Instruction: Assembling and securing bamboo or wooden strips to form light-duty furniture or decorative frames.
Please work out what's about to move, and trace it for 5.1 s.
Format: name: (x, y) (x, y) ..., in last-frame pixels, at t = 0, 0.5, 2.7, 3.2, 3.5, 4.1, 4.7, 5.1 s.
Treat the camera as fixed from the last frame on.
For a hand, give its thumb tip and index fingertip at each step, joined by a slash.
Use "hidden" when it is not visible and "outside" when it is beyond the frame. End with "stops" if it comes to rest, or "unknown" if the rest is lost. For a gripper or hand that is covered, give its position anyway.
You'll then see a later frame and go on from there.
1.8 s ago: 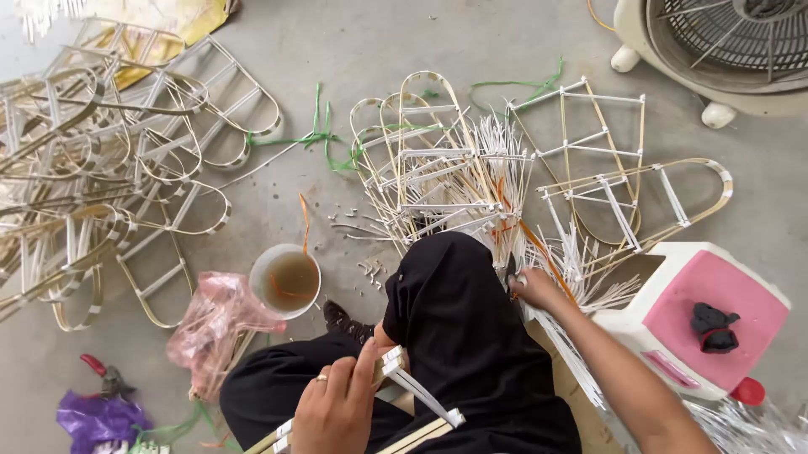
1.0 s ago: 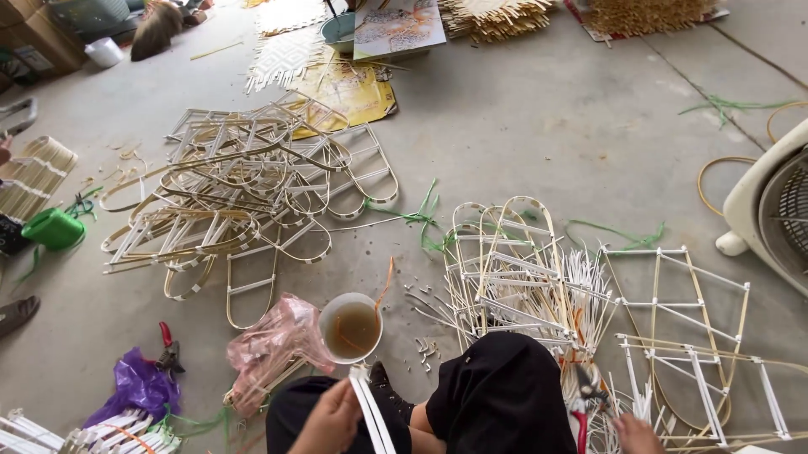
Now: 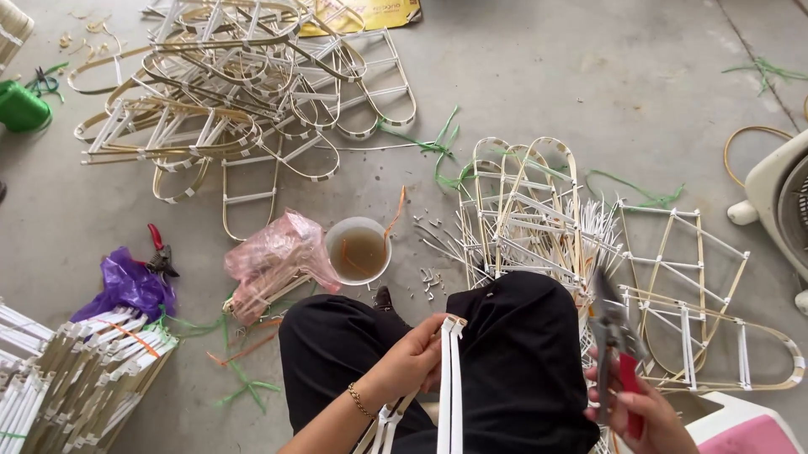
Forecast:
red-handled pruning shears: (616, 353) (559, 369) hidden (555, 346) (555, 346) hidden hidden hidden
crumpled black cloth: (805, 429) (805, 429) (805, 429) (805, 429) (777, 443) (639, 307) (435, 274) (454, 236)
U-shaped bamboo frame with white rungs: (429, 404) (437, 412) (450, 345) (408, 366) (400, 364) (373, 332) (446, 354) (430, 345)
left hand: (447, 337)/(464, 330) (463, 348)/(481, 342) (443, 265)/(445, 269) (364, 334)/(364, 324) (359, 342)/(362, 329) (398, 333)/(406, 339) (422, 352)/(434, 357) (428, 360)/(434, 363)
right hand: (614, 397)/(593, 358) (568, 434)/(539, 394) unknown

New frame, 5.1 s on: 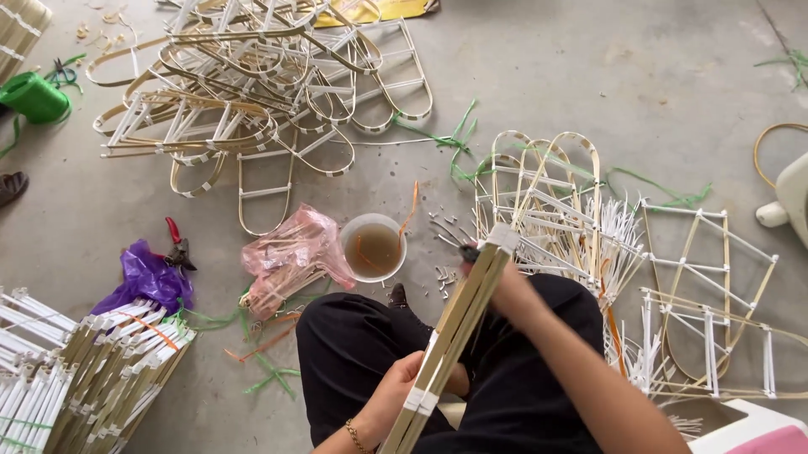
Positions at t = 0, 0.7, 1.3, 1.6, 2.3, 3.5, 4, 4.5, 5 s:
crumpled black cloth: (471, 255) (516, 251) (467, 303) (501, 282) (507, 323) hidden (541, 286) (522, 290) (484, 333)
U-shaped bamboo frame with white rungs: (442, 353) (504, 345) (494, 309) (484, 293) (467, 267) (504, 271) (465, 286) (486, 309) (488, 263)
left hand: (439, 369)/(445, 372) (412, 368)/(432, 369) (447, 375)/(453, 379) (432, 360)/(442, 385) (383, 312)/(382, 292) (455, 382)/(461, 383) (416, 388)/(430, 402) (423, 413)/(438, 409) (443, 350)/(451, 362)
right hand: (455, 287)/(453, 279) (502, 248)/(504, 256) (456, 322)/(462, 288) (465, 302)/(468, 278) (499, 326)/(479, 308) (462, 309)/(461, 303) (537, 295)/(516, 274) (499, 281)/(498, 270) (470, 332)/(461, 320)

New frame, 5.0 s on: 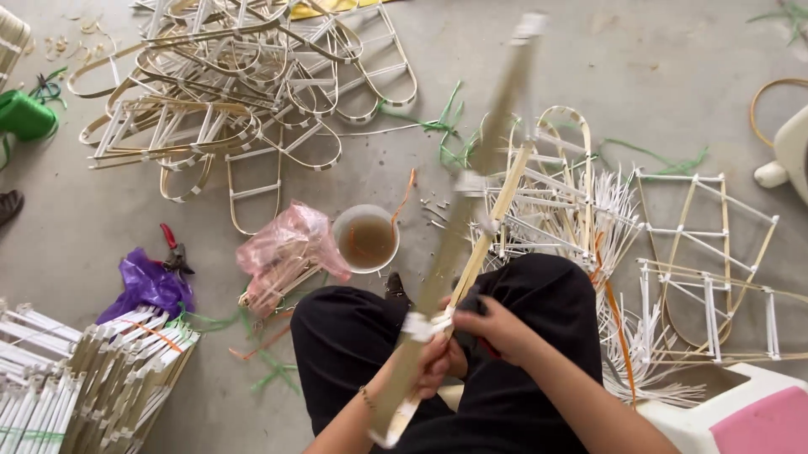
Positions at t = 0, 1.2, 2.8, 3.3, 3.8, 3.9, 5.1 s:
crumpled black cloth: (472, 315) (481, 261) (495, 267) hidden hidden hidden hidden
U-shaped bamboo frame with white rungs: (465, 246) (472, 184) (509, 190) (204, 20) (165, 40) (165, 40) hidden
U-shaped bamboo frame with white rungs: (555, 189) (555, 189) (555, 189) (555, 189) (555, 189) (555, 189) (527, 246)
left hand: (434, 335)/(443, 347) (452, 359)/(451, 345) (447, 361)/(458, 335) (247, 141)/(252, 149) (352, 295)/(336, 278) (348, 302)/(329, 284) (422, 246)/(386, 193)
right hand: (458, 316)/(450, 305) (457, 286)/(462, 277) (466, 278)/(464, 269) unknown

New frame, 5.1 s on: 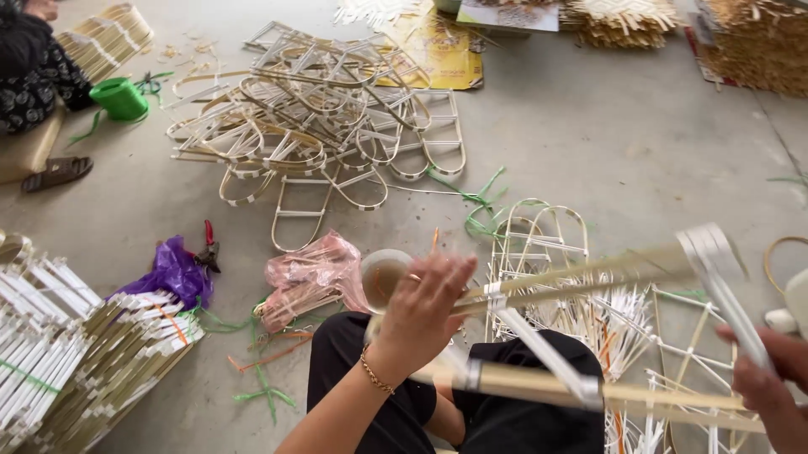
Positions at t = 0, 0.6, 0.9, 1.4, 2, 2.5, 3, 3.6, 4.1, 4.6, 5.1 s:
red-handled pruning shears: hidden hidden hidden hidden hidden hidden hidden (624, 439) (602, 445) (659, 422) (659, 422)
U-shaped bamboo frame with white rungs: (555, 340) (496, 301) (482, 317) (479, 318) (464, 333) (458, 334) (473, 335) (402, 320) (479, 430) outside outside
left hand: (473, 313)/(458, 258) (429, 306)/(426, 285) (422, 326)/(412, 294) (419, 330)/(418, 307) (408, 338)/(413, 330) (409, 342)/(414, 328) (412, 331)/(420, 313) (439, 239)/(442, 239) (487, 356)/(503, 340) outside/(464, 453) unknown
right hand: (741, 358)/(742, 335) (532, 362)/(534, 325) (528, 371)/(530, 334) (522, 377)/(529, 341) (501, 410)/(513, 370) (502, 407)/(512, 367) (521, 400)/(524, 369) (661, 426)/(671, 411) (607, 446)/(604, 440) (562, 429)/(558, 429) outside

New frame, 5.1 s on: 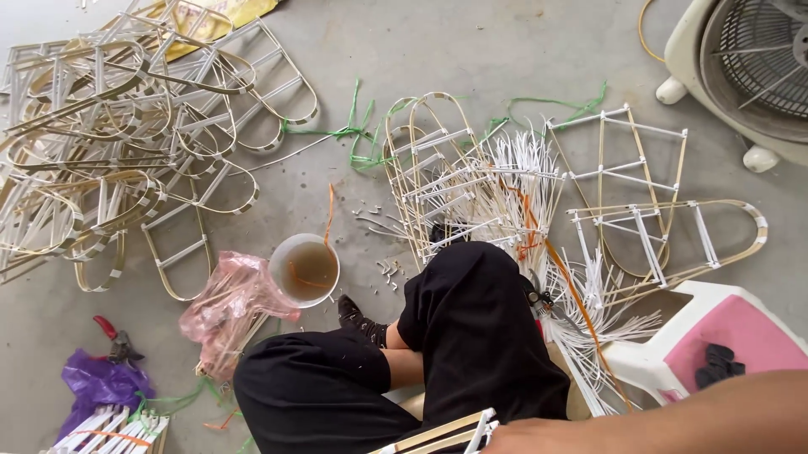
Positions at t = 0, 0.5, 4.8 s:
U-shaped bamboo frame with white rungs: (436, 438) (387, 415) (590, 213)
right hand: outside (565, 336)/(550, 315) (476, 216)/(476, 206)

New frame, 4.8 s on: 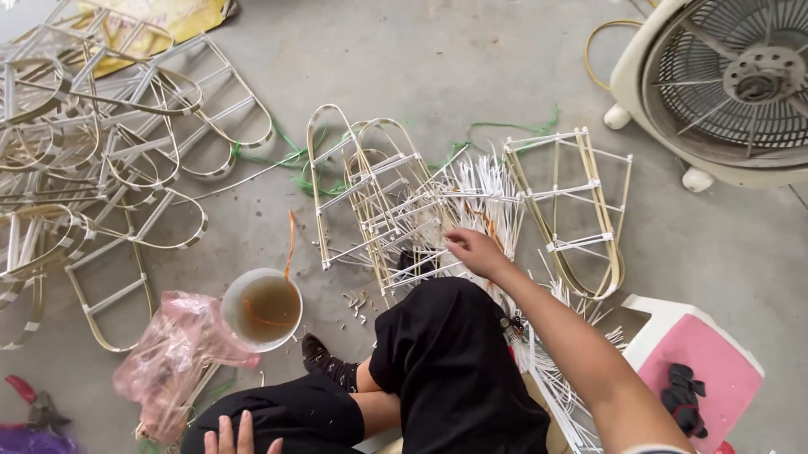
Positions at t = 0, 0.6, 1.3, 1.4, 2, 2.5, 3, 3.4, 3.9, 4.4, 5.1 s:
U-shaped bamboo frame with white rungs: (360, 189) (363, 209) (318, 274) (338, 320) (315, 322) (311, 311) (297, 334) (289, 352) (369, 345) (387, 338) (315, 350)
left hand: (276, 431)/(245, 415) (279, 422)/(250, 407) (237, 396)/(145, 373) (262, 391)/(194, 362) (240, 416)/(220, 384) outside/(290, 422) (273, 450)/(295, 417) (280, 448)/(301, 417) outside outside (227, 434)/(220, 387)
right hand: (447, 246)/(446, 233) (394, 246)/(395, 242) (427, 260)/(405, 238) (465, 255)/(440, 244) (368, 382)/(357, 341) (391, 374)/(376, 324) (384, 434)/(367, 360) outside/(362, 385) (419, 362)/(399, 325) (417, 349)/(394, 343) (389, 376)/(376, 327)

